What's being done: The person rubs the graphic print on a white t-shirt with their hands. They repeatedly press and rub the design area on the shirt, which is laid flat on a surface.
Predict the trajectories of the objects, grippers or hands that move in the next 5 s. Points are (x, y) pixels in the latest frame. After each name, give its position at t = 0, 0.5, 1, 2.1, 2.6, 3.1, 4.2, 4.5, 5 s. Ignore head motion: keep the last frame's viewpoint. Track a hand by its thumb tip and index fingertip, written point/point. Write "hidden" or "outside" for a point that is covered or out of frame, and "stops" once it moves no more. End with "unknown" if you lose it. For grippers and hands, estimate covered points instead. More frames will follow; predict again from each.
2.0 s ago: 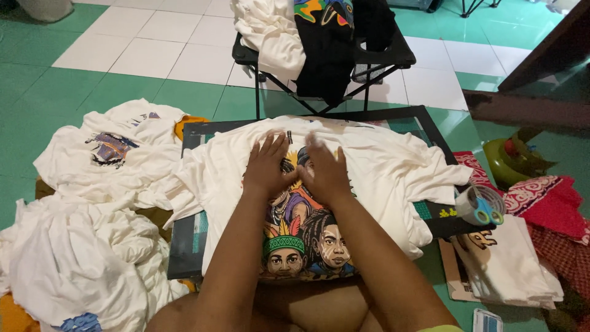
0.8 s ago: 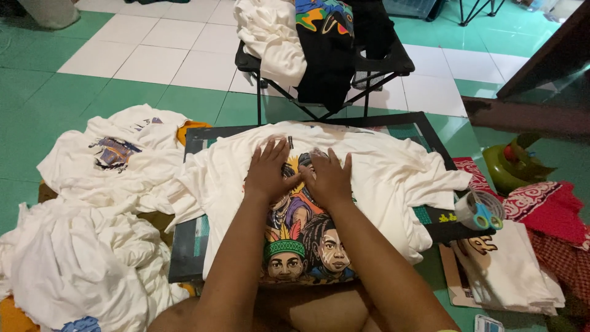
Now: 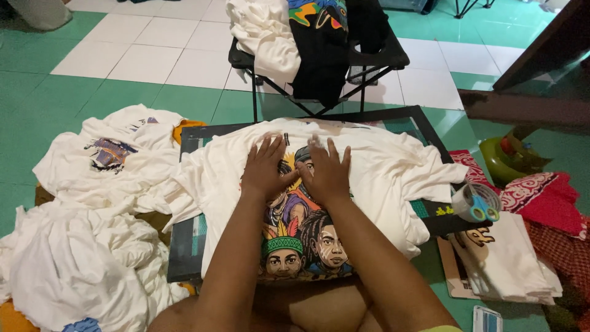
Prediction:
small piece of clear tape: (314, 141) (328, 136) (315, 141) (320, 138) (342, 132) (323, 155) (326, 148) stops
right hand: (298, 163)/(309, 142) (307, 157)/(322, 133) (298, 161)/(310, 142) (302, 160)/(315, 135) (327, 157)/(341, 126) (307, 177)/(318, 156) (310, 174)/(319, 151) (309, 178)/(316, 148) (309, 177)/(314, 151)

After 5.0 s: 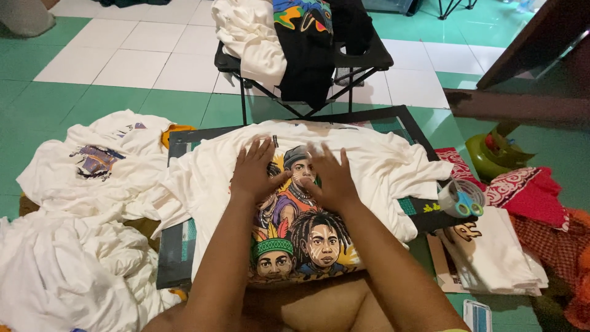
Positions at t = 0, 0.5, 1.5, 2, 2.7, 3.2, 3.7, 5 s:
small piece of clear tape: (313, 148) (313, 143) (317, 144) (315, 146) (315, 145) (316, 147) (315, 148) (239, 179)
left hand: (292, 172)/(274, 144) (292, 174)/(274, 144) (293, 173)/(274, 144) (290, 174)/(274, 145) (293, 173)/(274, 144) (288, 168)/(272, 147) (231, 182)/(222, 166) (223, 186)/(221, 166)
right hand: (298, 178)/(303, 153) (296, 183)/(303, 149) (302, 172)/(311, 145) (302, 173)/(308, 147) (304, 173)/(309, 147) (306, 173)/(311, 145) (306, 176)/(310, 146) (232, 212)/(232, 182)

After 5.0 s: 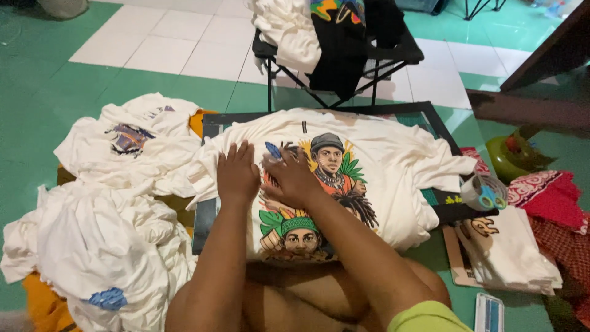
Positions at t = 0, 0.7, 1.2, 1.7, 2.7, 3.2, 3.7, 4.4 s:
small piece of clear tape: (270, 160) (267, 153) (271, 161) (270, 152) (273, 151) (300, 136) (287, 147) (285, 147)
right hand: (263, 189)/(263, 163) (259, 189)/(262, 162) (262, 187)/(263, 164) (260, 183)/(263, 155) (263, 179)/(267, 156) (285, 160)/(297, 132) (280, 171)/(281, 144) (280, 172)/(279, 147)

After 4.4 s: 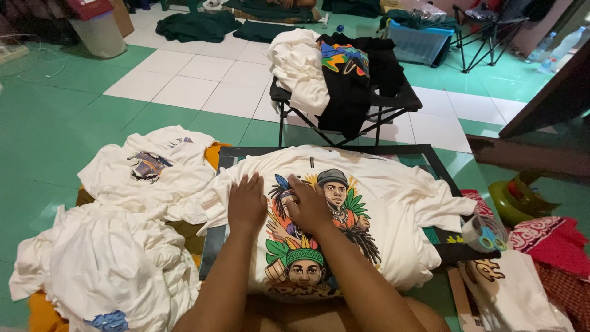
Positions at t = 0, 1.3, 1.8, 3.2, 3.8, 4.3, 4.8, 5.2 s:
small piece of clear tape: (293, 179) (290, 178) (280, 187) (282, 180) (280, 191) (282, 183) stops
right hand: (288, 202)/(288, 179) (286, 202)/(285, 177) (271, 215)/(275, 194) (274, 212)/(277, 185) (273, 212)/(276, 192) (273, 212)/(275, 189) (272, 212)/(276, 185) (273, 212)/(277, 183)

